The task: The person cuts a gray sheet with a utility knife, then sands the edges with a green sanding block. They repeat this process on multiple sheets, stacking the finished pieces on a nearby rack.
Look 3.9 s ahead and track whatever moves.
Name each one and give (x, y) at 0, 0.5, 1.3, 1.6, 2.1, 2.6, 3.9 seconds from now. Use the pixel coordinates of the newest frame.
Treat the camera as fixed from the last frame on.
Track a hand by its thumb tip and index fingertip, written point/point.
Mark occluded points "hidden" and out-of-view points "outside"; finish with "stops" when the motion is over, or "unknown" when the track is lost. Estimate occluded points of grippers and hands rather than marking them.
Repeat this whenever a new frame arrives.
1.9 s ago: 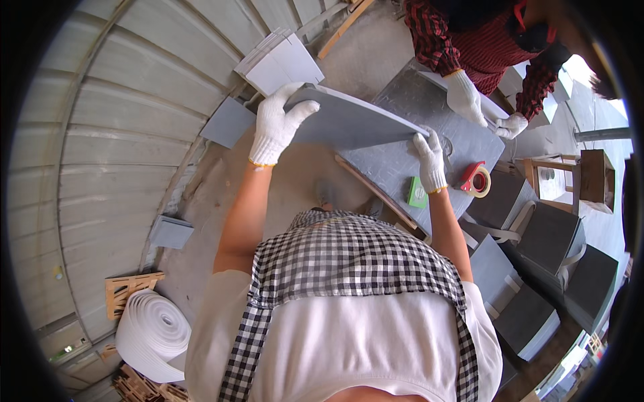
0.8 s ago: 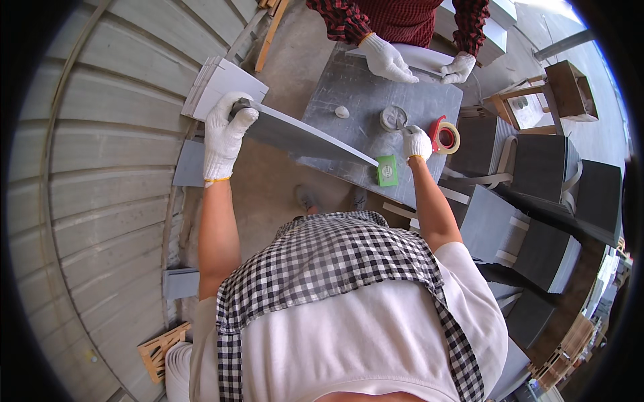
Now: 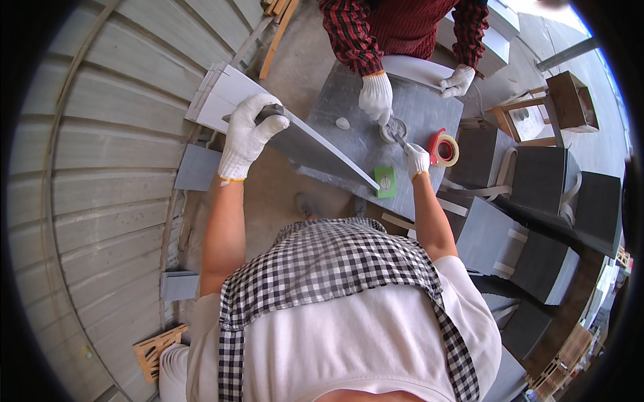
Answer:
gray square tile: (312, 149) (301, 149) (299, 149) (299, 147) (298, 148) stops
flat metal scraper blade: (399, 141) (400, 136) (323, 95) (316, 94) (310, 95) (308, 95) (304, 101)
left hand: (291, 120)/(277, 111) (299, 112)/(292, 104) (300, 105)/(293, 99) (301, 105)/(297, 97) (299, 105)/(293, 98) (298, 105)/(290, 98) (292, 114)/(285, 105)
right hand: (406, 144)/(404, 143) (414, 145)/(408, 145) (351, 96)/(343, 100) (341, 94)/(335, 95) (335, 98)/(330, 95) (335, 98)/(331, 94) (332, 101)/(327, 101)

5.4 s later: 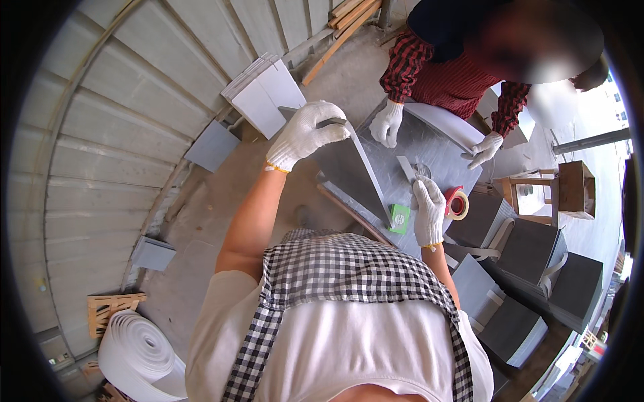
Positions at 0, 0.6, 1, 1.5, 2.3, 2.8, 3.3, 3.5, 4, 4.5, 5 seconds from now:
flat metal scraper blade: (406, 169) (354, 137) (355, 139) (386, 147) (418, 185) (417, 183) (415, 159) (400, 140) (365, 126) stops
left hand: (348, 135)/(343, 127) (342, 144)/(338, 131) (341, 140)/(337, 129) (341, 138)/(336, 129) (333, 140)/(327, 129) (334, 139)/(327, 130) (344, 136)/(338, 128) (347, 135)/(342, 127) (347, 132)/(342, 121) stops
right hand: (418, 182)/(412, 179) (371, 146)/(364, 146) (369, 148)/(364, 149) (401, 156)/(394, 157) (421, 190)/(421, 191) (420, 186)/(418, 185) (426, 171)/(420, 171) (417, 154)/(409, 154) (386, 139)/(380, 139) stops

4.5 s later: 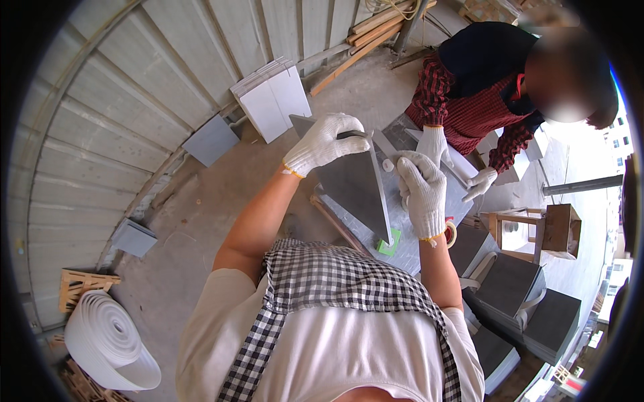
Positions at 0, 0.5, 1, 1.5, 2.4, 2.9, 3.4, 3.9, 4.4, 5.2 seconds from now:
gray square tile: (351, 179) (352, 180) (351, 180) (355, 185) (355, 180) (340, 170) (339, 179) (339, 182) (338, 179) (337, 175)
flat metal scraper blade: (384, 145) (385, 148) (409, 169) (416, 209) stops
small white glue bottle: (388, 165) (388, 165) (388, 165) (388, 165) (388, 165) (385, 155) (376, 152) (369, 158) (368, 154) (369, 149)
left hand: (364, 150)/(360, 138) (366, 152)/(361, 139) (363, 150)/(357, 142) (342, 152)/(335, 145) (334, 152)/(325, 140) (337, 149)/(330, 142) (340, 148)/(338, 139) (339, 150)/(338, 141) (341, 147)/(337, 139) (340, 144)/(337, 137)
right hand: (402, 161)/(396, 158) (401, 164)/(396, 159) (420, 184)/(413, 183) (420, 212)/(419, 214) (382, 168)/(395, 161) (383, 158)/(386, 157) (379, 164)/(384, 150) (380, 164)/(381, 153) (380, 159)/(383, 149) (378, 154)/(381, 144)

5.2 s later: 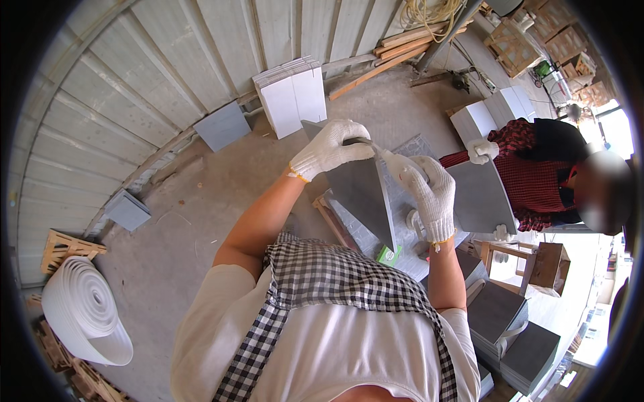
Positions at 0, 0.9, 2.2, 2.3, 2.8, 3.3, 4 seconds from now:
small white glue bottle: (399, 166) (411, 162) (390, 186) stops
left hand: (368, 156)/(365, 148) (366, 157)/(366, 148) (325, 169)/(335, 150) (325, 170)/(335, 150) (340, 166)/(344, 147) (354, 170)/(366, 142) (352, 172)/(342, 158)
right hand: (405, 173)/(408, 162) (418, 168)/(415, 163) (386, 186)/(390, 190) (386, 188)/(389, 192) (388, 210)/(381, 210) (383, 234)/(385, 218) (373, 235)/(374, 226)

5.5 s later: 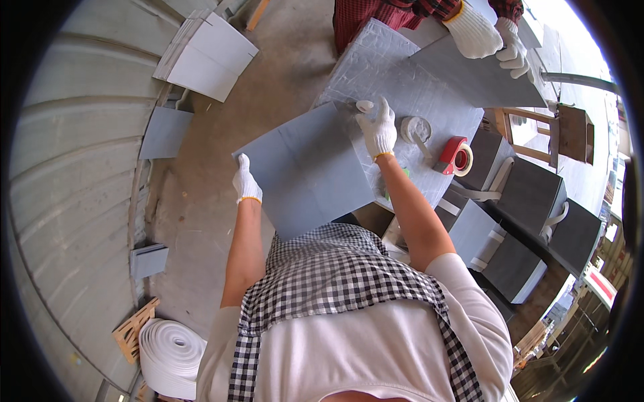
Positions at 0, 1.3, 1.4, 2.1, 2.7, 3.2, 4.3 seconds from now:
gray square tile: (304, 171) (324, 142) (321, 143) (309, 141) (305, 145) (301, 147) (300, 152)
flat metal scraper blade: (422, 147) (415, 145) (415, 141) (266, 153) (231, 152) (229, 153) (225, 157)
left hand: (241, 153)/(250, 160) (262, 148)/(269, 153) (264, 149)/(271, 153) (273, 157)/(276, 152) (276, 159)/(279, 155) (272, 161)/(276, 157) (274, 163)/(274, 157)
right hand: (361, 116)/(379, 102) (416, 150)/(427, 141) (417, 148)/(427, 140) (298, 149)/(299, 144) (262, 147)/(251, 136) (261, 150)/(248, 137) (259, 148)/(243, 139)

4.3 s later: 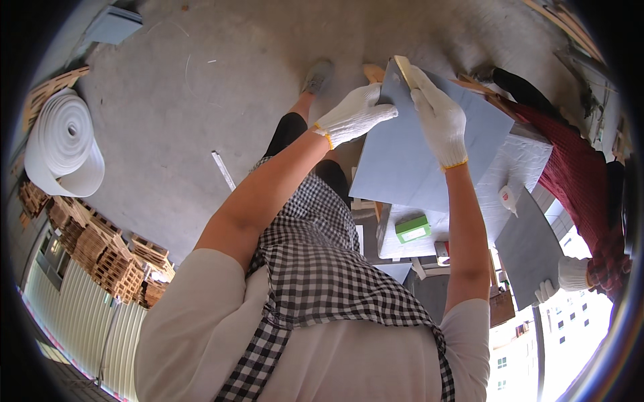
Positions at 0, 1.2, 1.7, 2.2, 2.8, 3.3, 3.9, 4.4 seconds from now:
gray square tile: (423, 141) (426, 142) (420, 129) (420, 125) (450, 185) (437, 164) (442, 161) (432, 151)
flat metal scraper blade: (406, 71) (458, 94) (449, 195) (410, 200) (425, 201) (410, 176) (367, 136) (366, 124)
left hand: (395, 113)/(394, 102) (395, 117)/(393, 113) (386, 118)/(386, 105) (399, 93)/(402, 78) (467, 188)/(473, 152) (449, 208)/(455, 190) (434, 202)/(430, 191) (421, 183)/(417, 180)
right hand: (413, 92)/(415, 64) (446, 112)/(460, 92) (436, 202)/(431, 200) (400, 210)/(397, 206) (415, 208)/(411, 203) (397, 178)/(391, 164) (370, 134)/(374, 127) (367, 126)/(374, 116)

